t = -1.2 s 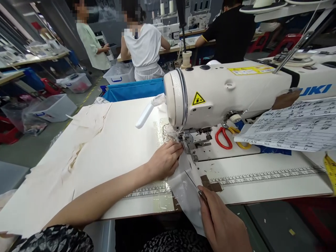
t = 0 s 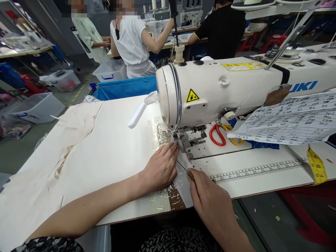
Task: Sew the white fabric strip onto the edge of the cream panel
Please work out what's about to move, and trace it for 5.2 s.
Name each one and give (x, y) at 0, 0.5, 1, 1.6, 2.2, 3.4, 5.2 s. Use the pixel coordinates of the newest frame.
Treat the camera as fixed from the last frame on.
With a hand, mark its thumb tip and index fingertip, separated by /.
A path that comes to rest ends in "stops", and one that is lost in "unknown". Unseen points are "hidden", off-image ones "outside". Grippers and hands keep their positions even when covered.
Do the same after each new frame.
wooden-handled awl: (188, 173) (183, 166) (187, 171) (203, 180) (211, 182) (180, 158) hidden
sheer cream fabric panel: (182, 179) (177, 170) (169, 163) (171, 151) (164, 143) (159, 132) (147, 132)
left hand: (176, 165)/(181, 148) (175, 159)/(178, 146) (169, 149)/(174, 143) (179, 161)/(179, 149) (179, 166)/(180, 152) (175, 156)/(176, 148) (39, 196)/(43, 197)
right hand: (196, 177)/(189, 172) (189, 170)/(183, 166) (184, 173)/(180, 172) (203, 186)/(197, 178) (204, 187)/(199, 179) (178, 168)/(176, 161) unknown

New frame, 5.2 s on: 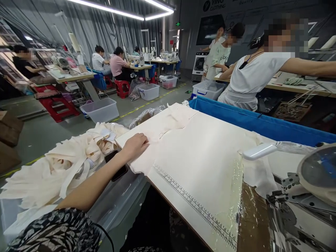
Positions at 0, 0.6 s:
sheer cream fabric panel: (147, 148) (164, 149)
left hand: (148, 143)/(146, 144) (181, 161)/(184, 163)

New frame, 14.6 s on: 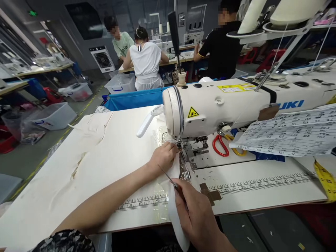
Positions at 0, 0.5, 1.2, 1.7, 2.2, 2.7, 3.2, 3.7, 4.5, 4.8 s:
wooden-handled awl: (176, 187) (189, 166) (189, 166) (187, 164) (188, 166) (188, 164) (188, 164) (194, 185) (201, 200) (198, 192)
sheer cream fabric panel: (174, 196) (177, 176) (178, 177) (177, 176) (177, 175) (177, 177) (178, 177) (179, 189) (188, 197) (187, 196)
left hand: (176, 152)/(177, 154) (179, 150)/(178, 153) (178, 150)/(178, 153) (177, 151)/(177, 152) (177, 150)/(177, 152) (177, 150)/(177, 152) (177, 150)/(178, 154) (177, 158)/(182, 158) (176, 166)/(183, 156) (178, 167)/(183, 155)
right hand: (181, 190)/(172, 182) (193, 171)/(189, 165) (193, 170)/(189, 164) (192, 170)/(188, 163) (193, 171)/(188, 163) (193, 170)/(189, 163) (194, 169)/(189, 163) (198, 191)/(193, 182) (205, 207)/(199, 194) (203, 198)/(197, 189)

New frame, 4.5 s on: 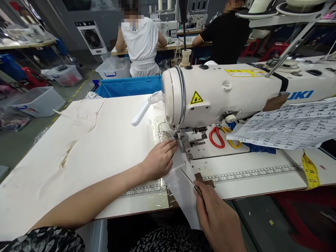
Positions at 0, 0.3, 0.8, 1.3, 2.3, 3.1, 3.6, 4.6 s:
wooden-handled awl: (196, 188) (194, 181) (190, 174) (185, 168) (191, 179) (212, 182) (208, 178) (178, 156)
sheer cream fabric panel: (183, 186) (182, 185) (182, 179) (178, 172) (176, 161) (168, 142) (166, 138) (163, 131)
left hand: (172, 157)/(180, 147) (174, 157)/(179, 145) (176, 164)/(180, 148) (174, 161)/(180, 149) (177, 163)/(179, 150) (179, 164)/(179, 151) (178, 163)/(178, 149) (175, 154)/(176, 148)
right hand: (200, 195)/(194, 183) (199, 187)/(192, 179) (195, 178)/(189, 172) (190, 172)/(184, 167) (192, 185)/(186, 176) (206, 186)/(202, 178) (207, 184)/(206, 174) (177, 165)/(175, 157)

